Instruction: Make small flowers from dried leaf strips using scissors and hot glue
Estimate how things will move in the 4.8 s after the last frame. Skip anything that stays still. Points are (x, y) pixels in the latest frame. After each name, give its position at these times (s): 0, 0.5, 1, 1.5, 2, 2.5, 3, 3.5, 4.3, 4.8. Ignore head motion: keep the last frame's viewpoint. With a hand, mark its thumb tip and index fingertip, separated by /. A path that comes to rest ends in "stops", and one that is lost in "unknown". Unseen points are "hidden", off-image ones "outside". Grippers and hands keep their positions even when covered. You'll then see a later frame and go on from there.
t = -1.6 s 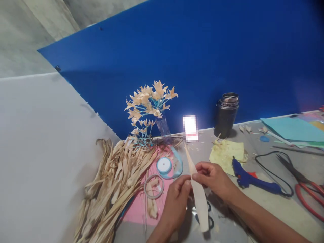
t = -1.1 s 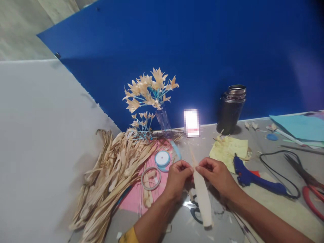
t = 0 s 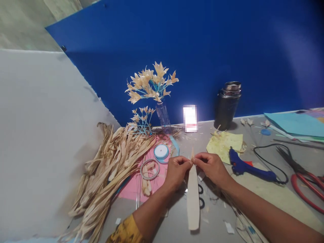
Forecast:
long pale dried leaf strip: (193, 194) (189, 192) (186, 195) (204, 188) (175, 169) (151, 165) (168, 175) (167, 185) (170, 198) (170, 198)
black-handled scissors: (200, 196) (200, 196) (200, 196) (200, 196) (192, 194) (201, 178) (198, 173) (200, 177) (203, 166) (208, 168)
left hand: (194, 163)/(192, 167) (195, 160)/(192, 164) (196, 162)/(193, 161) (202, 163)/(195, 164) (179, 147)/(175, 150) (160, 144)/(156, 138) (180, 155)/(175, 159) (187, 167)/(176, 162) (180, 157)/(183, 157) (192, 165)/(191, 165)
right hand: (192, 159)/(193, 164) (192, 159)/(195, 161) (194, 159)/(194, 159) (197, 155)/(196, 156) (200, 197)/(197, 190) (212, 190)/(204, 185) (192, 179)/(204, 183) (197, 188)/(209, 189) (197, 172)/(204, 179) (197, 180)/(200, 175)

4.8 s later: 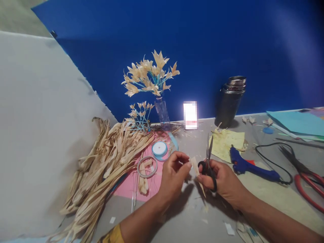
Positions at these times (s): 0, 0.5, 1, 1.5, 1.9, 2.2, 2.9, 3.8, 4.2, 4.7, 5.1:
black-handled scissors: (208, 167) (210, 164) (210, 165) (216, 170) (213, 172) (221, 171) (218, 167) (217, 167) stops
small dried leaf piece: (196, 169) (195, 170) (195, 171) (200, 183) (199, 180) (207, 182) (205, 183) (202, 180) (200, 180) stops
left hand: (192, 164)/(190, 163) (196, 164)/(193, 170) (199, 171)/(196, 173) (193, 182)/(193, 185) (207, 187)/(202, 184) (189, 171)/(188, 178) (202, 174)/(198, 179) (197, 174)/(196, 183) (206, 186)/(201, 186) (208, 182)/(201, 182) (208, 185)/(200, 183)
right hand: (196, 179)/(199, 174) (196, 175)/(200, 171) (196, 178)/(202, 172) (206, 188)/(209, 182) (206, 190)/(208, 183) (211, 188)/(212, 181) (207, 182)/(208, 178) (204, 182)/(209, 176) (203, 184)/(207, 177) (204, 181)/(208, 174) (203, 180)/(206, 174)

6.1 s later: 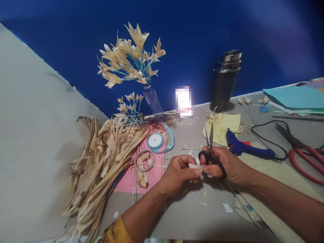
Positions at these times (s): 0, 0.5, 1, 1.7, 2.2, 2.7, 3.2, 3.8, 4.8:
black-handled scissors: (210, 154) (211, 151) (199, 157) (196, 163) (195, 163) (195, 164) (195, 164) (197, 163) (197, 171)
small dried leaf piece: (196, 168) (199, 165) (178, 142) (183, 148) (183, 148) (182, 147) (182, 147) (177, 147) (176, 152)
left hand: (204, 173)/(193, 172) (198, 162)/(190, 166) (181, 149)/(176, 151) (188, 153)/(181, 158) (188, 154)/(182, 158) (187, 154)/(181, 159) (187, 154)/(181, 158) (179, 150)/(174, 152) (176, 151)/(172, 153)
right hand: (199, 173)/(203, 165) (201, 164)/(205, 158) (196, 160)/(199, 174) (190, 171)/(203, 181) (191, 171)/(203, 181) (188, 173)/(202, 181) (188, 174)/(204, 183) (190, 170)/(206, 182) (194, 183)/(208, 188)

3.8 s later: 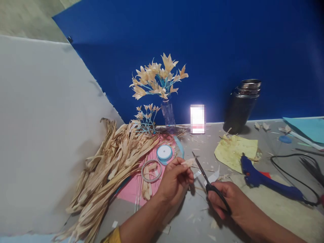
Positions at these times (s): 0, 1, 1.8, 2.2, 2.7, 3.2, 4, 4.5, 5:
black-handled scissors: (209, 185) (208, 194) (224, 176) (223, 175) (206, 189) stops
small dried leaf piece: (189, 163) (188, 168) (205, 178) (205, 176) (189, 164) stops
left hand: (191, 166)/(185, 167) (189, 167)/(183, 168) (213, 185)/(204, 184) (209, 180)/(202, 182) (194, 167)/(188, 171) stops
right hand: (201, 190)/(217, 209) (203, 207)/(220, 217) (205, 184)/(211, 181) (203, 180)/(210, 180) (197, 196)/(212, 211) (197, 198)/(214, 214) (201, 201)/(217, 215) (200, 200)/(217, 216) (198, 198)/(215, 214)

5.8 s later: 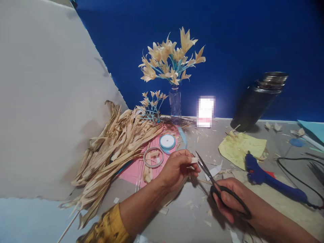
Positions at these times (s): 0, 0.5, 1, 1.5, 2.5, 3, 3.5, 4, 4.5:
black-handled scissors: (215, 185) (214, 188) (215, 187) (215, 186) (234, 172) (215, 186) (214, 186) (234, 169) (232, 171)
small dried leaf piece: (194, 160) (195, 163) (195, 159) (195, 158) (212, 173) (197, 165) (197, 164) (206, 169) (214, 177)
left hand: (195, 161)/(190, 161) (194, 164)/(190, 163) (195, 156)/(189, 158) (196, 154)/(189, 157) (212, 170)/(207, 175) (198, 164)/(193, 165) (197, 164)/(192, 165) (207, 167)/(201, 168) (215, 173)/(207, 176)
right hand: (220, 194)/(225, 214) (218, 198)/(228, 218) (215, 193)/(229, 215) (215, 193)/(228, 213) (212, 177)/(216, 174) (215, 194)/(225, 211) (208, 196)/(229, 213) (213, 175)/(214, 170) (214, 180)/(218, 175)

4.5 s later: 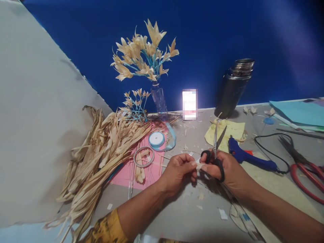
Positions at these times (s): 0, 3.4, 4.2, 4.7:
black-handled scissors: (214, 157) (213, 155) (222, 142) (233, 136)
small dried leaf piece: (199, 165) (204, 171) (197, 120) (209, 119)
left hand: (199, 161)/(194, 165) (204, 174)/(197, 175) (201, 125)/(195, 126) (215, 124)/(207, 124)
right hand: (198, 167)/(203, 163) (204, 172)/(204, 164) (208, 146)/(211, 153) (216, 137)/(218, 140)

